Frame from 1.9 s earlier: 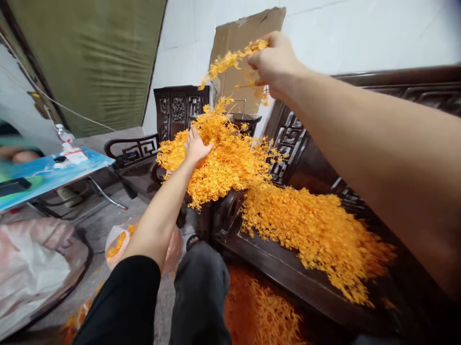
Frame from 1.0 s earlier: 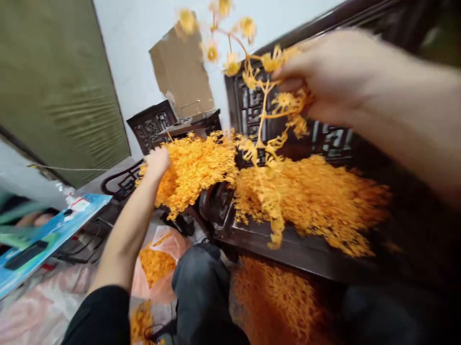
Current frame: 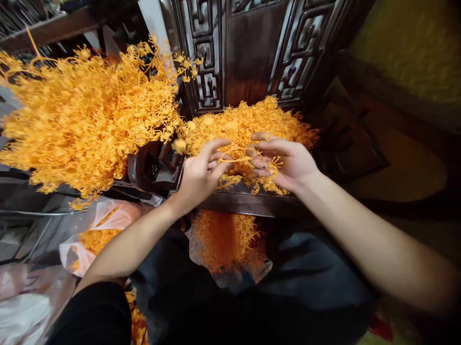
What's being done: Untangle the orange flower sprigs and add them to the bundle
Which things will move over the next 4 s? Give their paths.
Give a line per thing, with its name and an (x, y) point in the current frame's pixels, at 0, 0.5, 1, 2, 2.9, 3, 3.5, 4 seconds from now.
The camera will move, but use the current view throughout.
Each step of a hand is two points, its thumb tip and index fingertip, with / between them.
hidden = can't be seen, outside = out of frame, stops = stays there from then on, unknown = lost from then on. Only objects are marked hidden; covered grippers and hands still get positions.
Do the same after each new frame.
orange flower sprig: (241, 161) (241, 171) (242, 203) (245, 214) (266, 199) (269, 198) (260, 202) (261, 207)
left hand: (232, 163)/(229, 151) (233, 164)/(229, 168) (233, 161)/(225, 166) (226, 153)/(222, 163) (224, 157)/(224, 145) (230, 168)/(234, 150) (234, 198)/(228, 202) (232, 193)/(246, 178)
right hand: (255, 148)/(252, 140) (243, 162)/(247, 127) (220, 178)/(209, 167) (231, 210)/(230, 208) (249, 191)/(251, 184) (250, 190)/(254, 183) (251, 208)/(256, 208) (244, 207)/(244, 207)

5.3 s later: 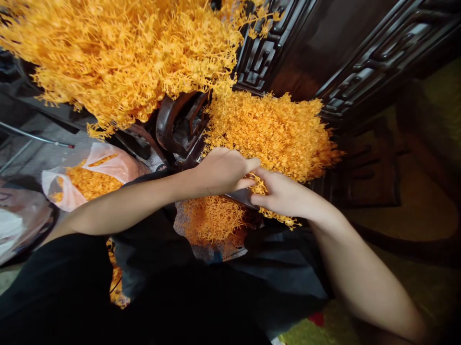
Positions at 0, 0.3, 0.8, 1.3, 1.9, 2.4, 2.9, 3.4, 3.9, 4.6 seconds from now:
orange flower sprig: (265, 196) (265, 199) (270, 197) (246, 183) (279, 158) (275, 152) (268, 160) (273, 170) (268, 162) (269, 176)
left hand: (251, 181)/(248, 174) (255, 180)/(251, 171) (254, 180)/(240, 182) (251, 181)/(242, 190) (259, 159)/(247, 173) (258, 153)/(244, 164) (247, 161)/(236, 170) (262, 166)/(245, 176) (247, 164)/(230, 174) (263, 165)/(241, 178)
right hand: (252, 196)/(245, 182) (250, 194)/(251, 195) (254, 193)/(251, 196) (249, 173)/(235, 150) (295, 147)/(292, 141) (285, 128)/(289, 140) (301, 139)/(306, 124) (278, 145)/(274, 138) (300, 145)/(300, 130) (270, 155)/(275, 167)

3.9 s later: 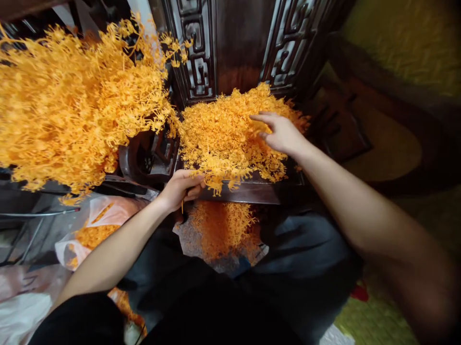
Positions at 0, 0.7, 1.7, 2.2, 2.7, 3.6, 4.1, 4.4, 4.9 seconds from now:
orange flower sprig: (225, 172) (229, 185) (232, 186) (228, 185) (209, 184) (228, 179) (231, 173) (217, 175) (221, 177)
left hand: (207, 182)/(198, 195) (218, 179)/(210, 195) (216, 184)/(203, 194) (217, 183)/(205, 194) (202, 186)/(191, 192) (210, 182)/(204, 189) (208, 184)/(203, 192) (198, 183)/(188, 191) (204, 183)/(192, 191)
right hand: (256, 142)/(250, 130) (220, 168)/(233, 174) (217, 173)/(211, 157) (225, 173)/(241, 177) (285, 129)/(285, 132) (213, 157)/(219, 162) (226, 139)/(243, 150) (261, 113)/(264, 127) (227, 146)/(220, 145)

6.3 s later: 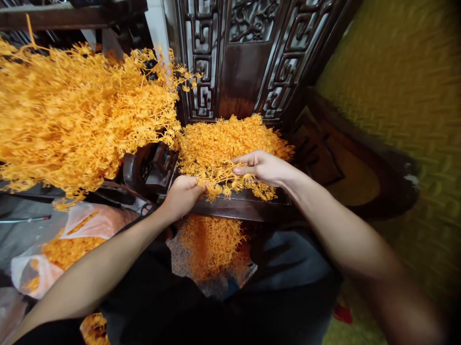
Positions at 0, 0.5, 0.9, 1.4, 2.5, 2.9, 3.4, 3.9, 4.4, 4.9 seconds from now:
orange flower sprig: (223, 179) (221, 175) (214, 180) (210, 181) (234, 186) (235, 181) (230, 181) (233, 173) (231, 173) (237, 178)
left hand: (206, 186)/(196, 198) (197, 182)/(185, 196) (194, 183)/(183, 195) (193, 183)/(178, 197) (221, 185)/(203, 196) (215, 183)/(208, 190) (225, 182)/(218, 192) (217, 172)/(214, 184) (211, 173)/(202, 185) (226, 175)/(220, 187)
right hand: (231, 171)/(226, 166) (248, 161)/(243, 153) (255, 142)/(256, 136) (240, 151)/(237, 133) (233, 168)/(241, 171) (257, 143)/(257, 143) (226, 177)/(224, 171) (256, 121)/(258, 133) (273, 126)/(270, 129) (232, 186)/(227, 172)

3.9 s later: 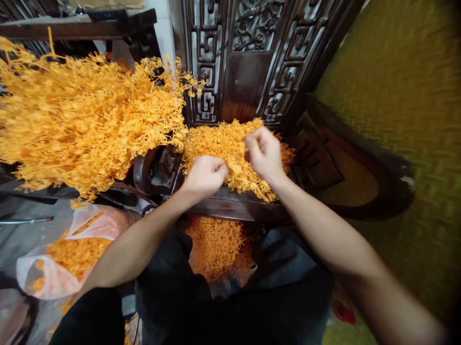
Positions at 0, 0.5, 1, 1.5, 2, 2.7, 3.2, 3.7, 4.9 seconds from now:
orange flower sprig: (239, 174) (238, 175) (243, 179) (243, 181) (235, 179) (226, 178) (224, 178) (233, 181) (229, 180)
left hand: (224, 174)/(222, 185) (218, 175)/(210, 186) (232, 177)/(226, 188) (228, 180)/(225, 195) (219, 169)/(216, 186) (211, 182)/(207, 196) (211, 179)/(206, 192) (217, 187)/(212, 201) (221, 190)/(222, 197)
right hand: (261, 126)/(263, 137) (276, 130)/(272, 134) (239, 187)/(233, 173) (264, 147)/(271, 145) (226, 180)/(228, 187) (253, 157)/(255, 153) (230, 175)/(234, 154) (248, 175)/(248, 169) (249, 146)/(237, 143)

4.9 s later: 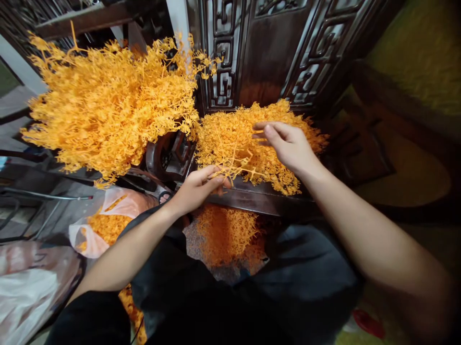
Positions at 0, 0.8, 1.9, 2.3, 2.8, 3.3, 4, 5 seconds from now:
orange flower sprig: (236, 168) (246, 244) hidden hidden hidden hidden hidden hidden
orange flower sprig: hidden hidden (9, 4) hidden (257, 120) (237, 130) (263, 146) (232, 193)
left hand: (227, 178)/(229, 185) (234, 246)/(229, 243) (208, 186)/(214, 186) (202, 179)/(206, 176) (246, 150)/(232, 124) (260, 128)/(249, 132) (261, 159)/(252, 137) (215, 186)/(211, 180)
right hand: (263, 130)/(251, 128) (247, 140)/(244, 131) outside unknown

